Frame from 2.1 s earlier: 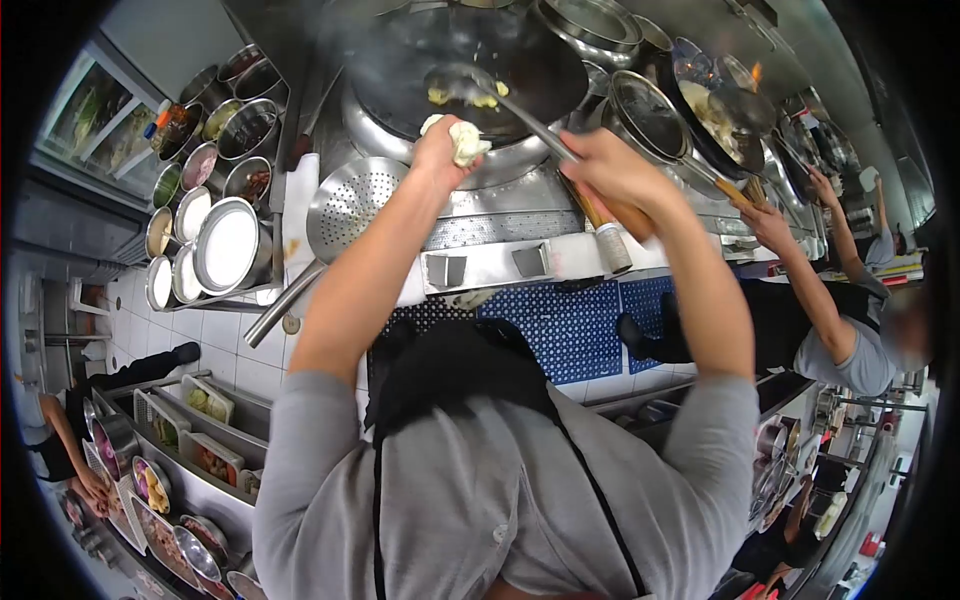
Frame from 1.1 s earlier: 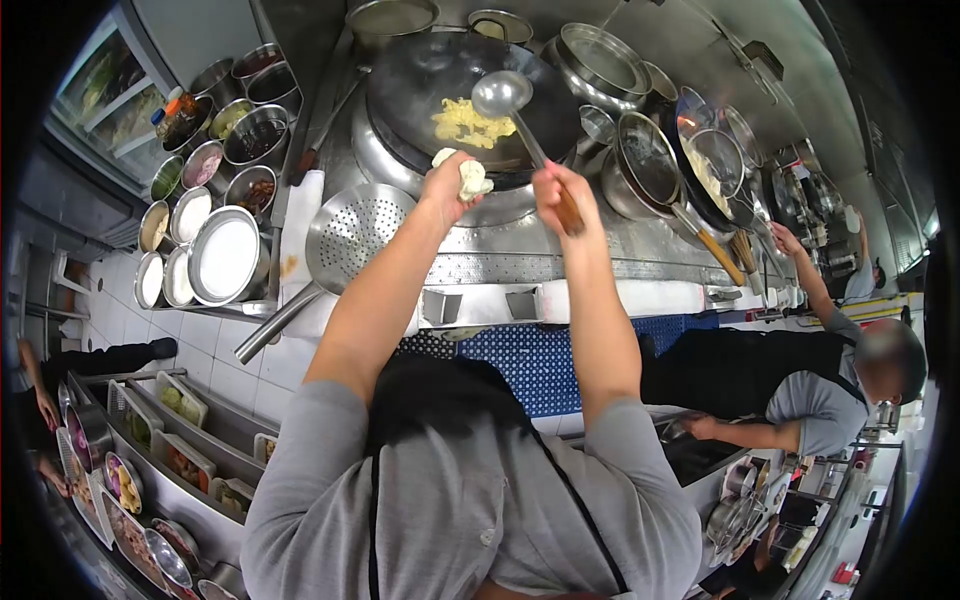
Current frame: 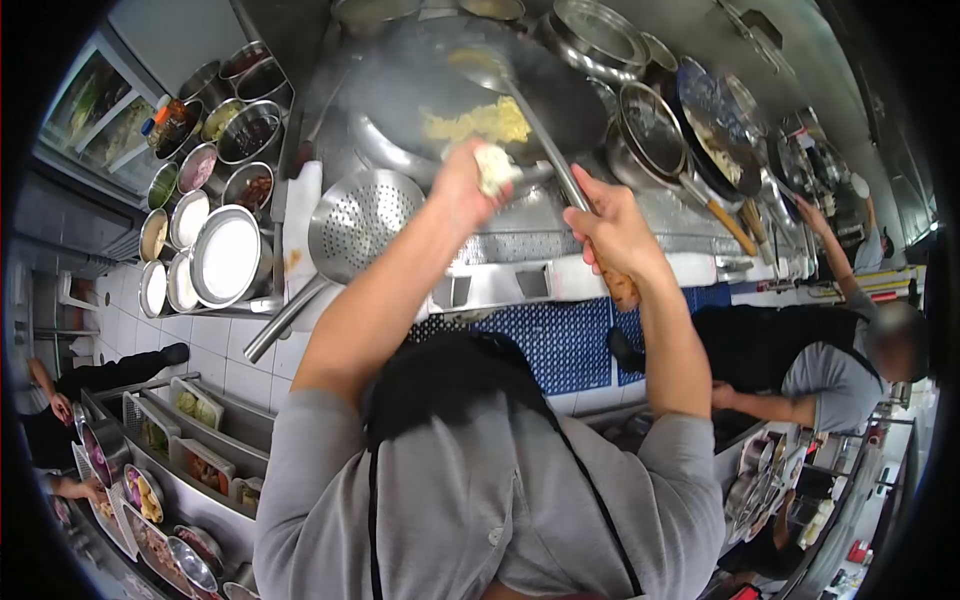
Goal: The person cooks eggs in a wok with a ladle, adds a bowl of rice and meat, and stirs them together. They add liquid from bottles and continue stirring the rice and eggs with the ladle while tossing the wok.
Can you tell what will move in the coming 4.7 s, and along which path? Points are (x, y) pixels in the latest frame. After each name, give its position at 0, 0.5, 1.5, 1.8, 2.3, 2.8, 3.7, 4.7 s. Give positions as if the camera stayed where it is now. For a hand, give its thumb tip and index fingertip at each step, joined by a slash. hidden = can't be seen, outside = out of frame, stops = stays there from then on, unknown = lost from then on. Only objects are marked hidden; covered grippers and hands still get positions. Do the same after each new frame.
large black wok: (473, 90) (493, 85) (472, 85) (472, 85) (472, 85) (472, 85) (485, 87) (470, 83)
steel ladle with wooden handle: (552, 156) (564, 125) (537, 132) (565, 133) (542, 131) (529, 118) (558, 134) (608, 207)
white folded cloth: (492, 167) (474, 204) (500, 347) (523, 331) (525, 307) (526, 275) (473, 197) (475, 175)
left hand: (481, 144)/(491, 148) (471, 185)/(476, 184) (511, 365)/(513, 356) (549, 331)/(546, 319) (563, 335)/(562, 320) (541, 274)/(531, 265) (469, 179)/(481, 177) (475, 155)/(481, 158)
right hand: (575, 222)/(579, 179) (587, 182)/(588, 143) (557, 161)/(550, 152) (570, 179)/(579, 159) (548, 170)/(553, 150) (547, 147)/(542, 135) (575, 175)/(576, 137) (579, 271)/(607, 243)

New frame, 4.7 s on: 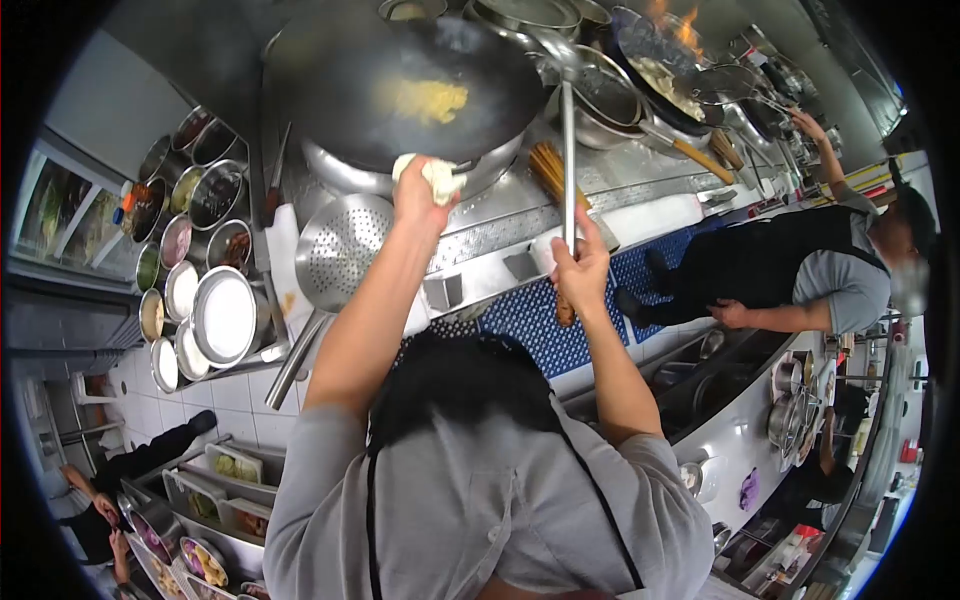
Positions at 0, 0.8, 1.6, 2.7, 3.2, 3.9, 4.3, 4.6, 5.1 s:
large black wok: (408, 90) (448, 140) (489, 200) (476, 205) (471, 211) (495, 203) (514, 190) (529, 195) (526, 197)
steel ladle with wooden handle: (569, 172) (577, 242) (610, 271) stops
white folded cloth: (434, 177) (457, 265) (474, 340) (503, 348) (514, 353) (512, 350) (492, 341) (493, 343) (510, 346)
steel mixing bowl: hidden (688, 493) (702, 481) (497, 148) (526, 105) (632, 182) (755, 382) (761, 467) (746, 490)
left hand: (428, 157)/(434, 159) (455, 236)/(465, 238) (478, 316)/(485, 319) (508, 326)/(514, 326) (517, 331)/(521, 328) (512, 328)/(515, 326) (494, 311)/(507, 308) (500, 312)/(510, 311) (514, 326)/(509, 323)
right hand: (557, 242)/(577, 208) (543, 303)/(568, 277) (661, 493)/(663, 492) (530, 175)/(530, 169) (561, 140)/(563, 137) (640, 227)/(634, 223) (732, 405)/(729, 402) (745, 472)/(741, 472) (752, 450)/(744, 447)

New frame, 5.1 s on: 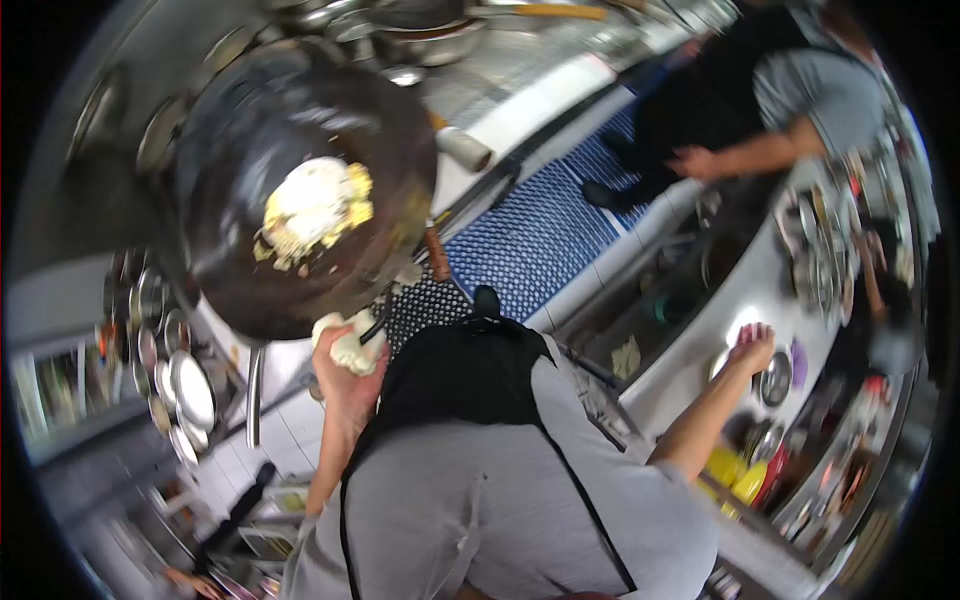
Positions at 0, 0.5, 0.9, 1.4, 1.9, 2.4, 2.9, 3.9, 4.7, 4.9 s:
large black wok: (305, 199) (235, 157) (212, 143) (214, 146) (210, 148) (210, 148) (210, 148) (210, 148) (214, 146) (184, 175)
steel ladle with wooden handle: (430, 232) (401, 163) (282, 136) (141, 133) (155, 116) (129, 148) (183, 113) (141, 147) (152, 149) (148, 130)
white folded cloth: (353, 343) (288, 230) (258, 197) (257, 193) (281, 188) (285, 196) (284, 201) (281, 208) (262, 187) (231, 206)
left hand: (343, 325)/(346, 321) (264, 219)/(271, 213) (245, 186)/(252, 183) (242, 182)/(253, 181) (288, 197)/(261, 184) (291, 208)/(265, 191) (291, 215)/(267, 197) (288, 223)/(263, 200) (245, 180)/(255, 175) (209, 199)/(221, 191)
right hand: (767, 326)/(757, 322) (432, 243)/(434, 229) (414, 210)/(400, 156) (118, 96)/(138, 94) (127, 68)/(146, 60) (111, 112)/(130, 102) (174, 59)/(190, 57) (127, 113)/(142, 108) (142, 95)/(160, 94) unknown

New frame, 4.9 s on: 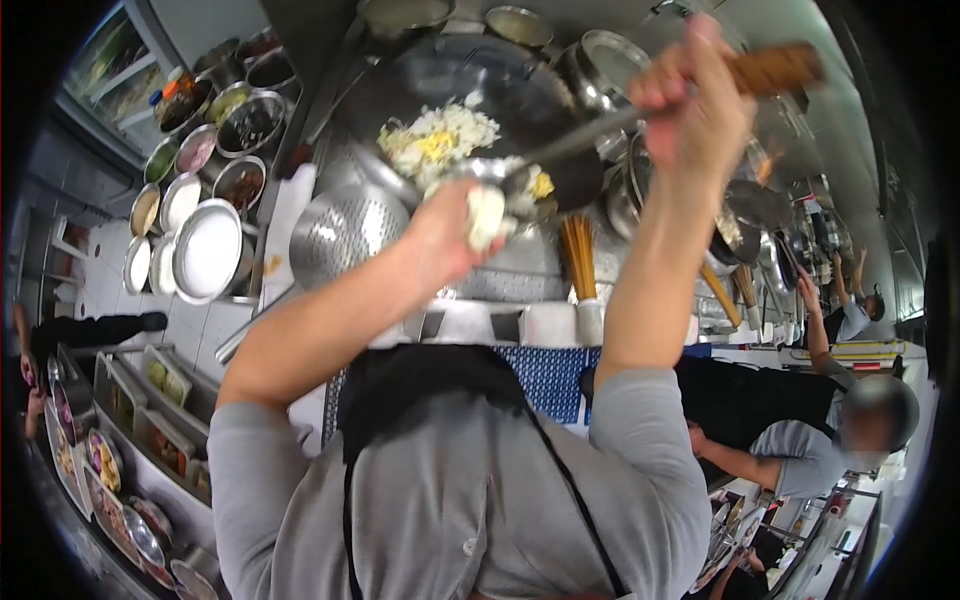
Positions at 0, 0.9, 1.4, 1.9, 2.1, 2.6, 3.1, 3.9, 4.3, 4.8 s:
large black wok: (473, 123) (487, 113) (478, 107) (466, 105) (466, 105) (466, 105) (474, 103) (475, 117) (456, 149) (483, 126)
steel ladle with wooden handle: (600, 129) (637, 86) (549, 69) (500, 68) (513, 60) (484, 94) (554, 83) (571, 106) (558, 58) (600, 103)
white folded cloth: (482, 213) (452, 190) (454, 190) (484, 228) (477, 210) (460, 220) (433, 199) (461, 202) (421, 287) (465, 221)
left hand: (473, 181)/(488, 190) (457, 167)/(463, 175) (459, 170)/(457, 173) (488, 245)/(481, 208) (474, 229)/(473, 189) (461, 238)/(465, 200) (428, 166)/(442, 185) (457, 175)/(470, 182) (423, 256)/(435, 253) (461, 193)/(471, 199)
right hand: (706, 17)/(702, 48) outside/(745, 18) (596, 10)/(603, 43) (521, 25)/(530, 52) outside/(553, 18) (532, 60)/(538, 90) (596, 14)/(606, 44) outside/(644, 34) outside outside/(680, 1)

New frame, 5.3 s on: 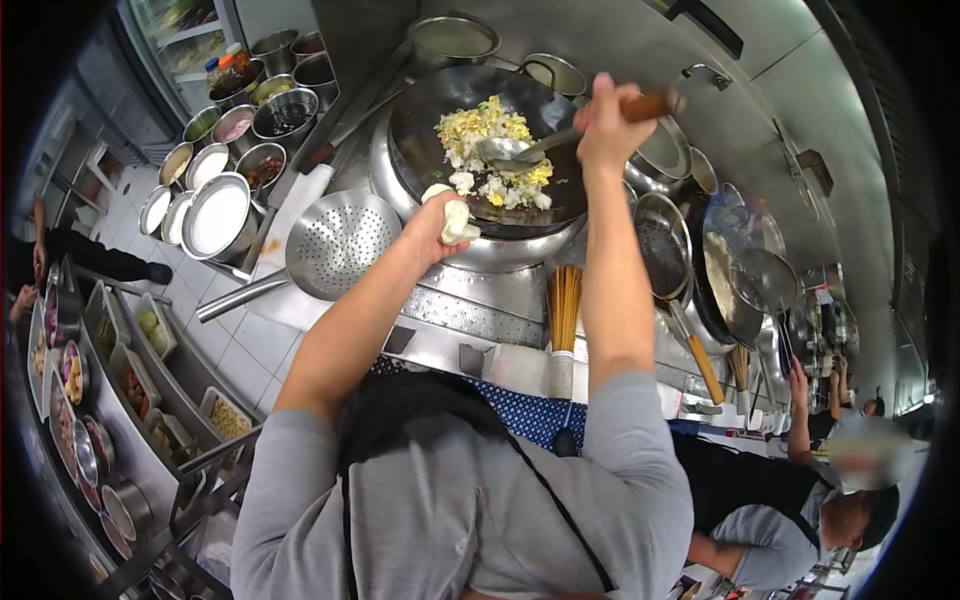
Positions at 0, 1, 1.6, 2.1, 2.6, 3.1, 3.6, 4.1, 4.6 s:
large black wok: (492, 147) (487, 156) (486, 186) (490, 143) (489, 142) (484, 142) (485, 143) (472, 159) (473, 159)
steel ladle with wooden handle: (562, 138) (541, 138) (597, 122) (543, 152) (545, 108) (522, 128) (544, 147) (553, 127) (565, 140)
white folded cloth: (453, 217) (458, 233) (442, 306) (459, 219) (457, 218) (457, 220) (457, 220) (451, 242) (454, 234)
left hand: (461, 197)/(465, 208) (459, 210)/(469, 215) (453, 283)/(460, 279) (463, 202)/(467, 208) (462, 203)/(466, 209) (463, 200)/(467, 207) (463, 202)/(466, 209) (453, 211)/(464, 220) (452, 210)/(460, 214)
right hand: (601, 79)/(609, 106) (609, 49)/(620, 75) (645, 22)/(656, 52) (580, 119)/(583, 147) (575, 39)/(582, 66) (564, 80)/(574, 112) (595, 108)/(598, 139) outside/(657, 28) outside/(670, 20)

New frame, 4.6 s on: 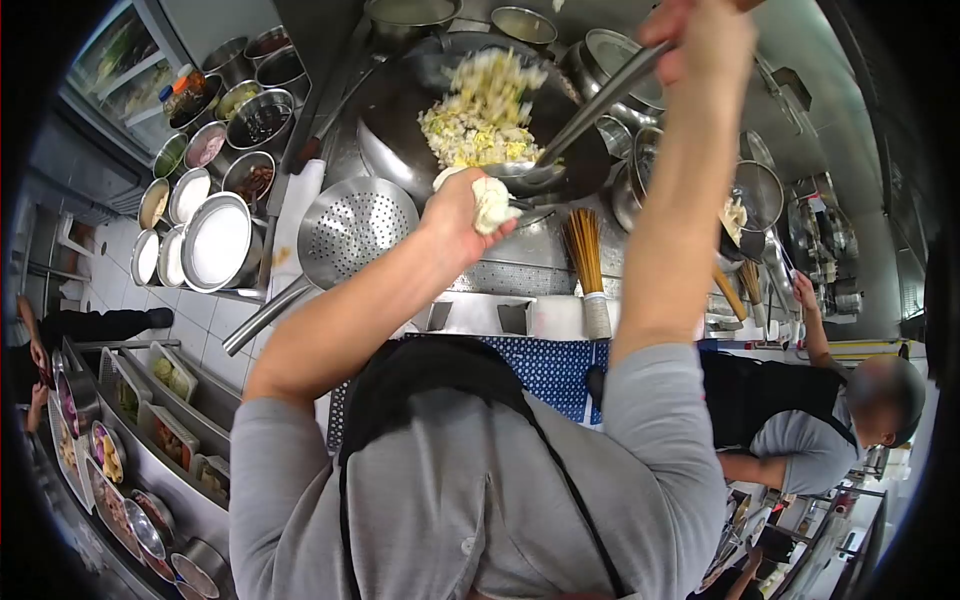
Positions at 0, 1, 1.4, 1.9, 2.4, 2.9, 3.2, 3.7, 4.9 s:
steel ladle with wooden handle: (603, 99) (544, 60) (501, 77) (540, 76) (584, 101) (541, 64) (528, 56) (536, 60) (554, 100)
white folded cloth: (487, 201) (483, 227) (497, 228) stops
left hand: (481, 178)/(489, 180) (498, 233)/(490, 208) (489, 242)/(493, 203) (485, 245)/(490, 207) (487, 242)/(489, 209) (487, 243)/(491, 209) (485, 239)/(490, 206) (486, 245)/(489, 211) (484, 249)/(488, 211)
right hand: outside (581, 21)/(588, 47) (528, 35)/(543, 59) (573, 1)/(590, 21) (632, 36)/(645, 66) outside/(569, 13) (533, 2)/(544, 22) outside/(567, 8) (599, 52)/(606, 76)

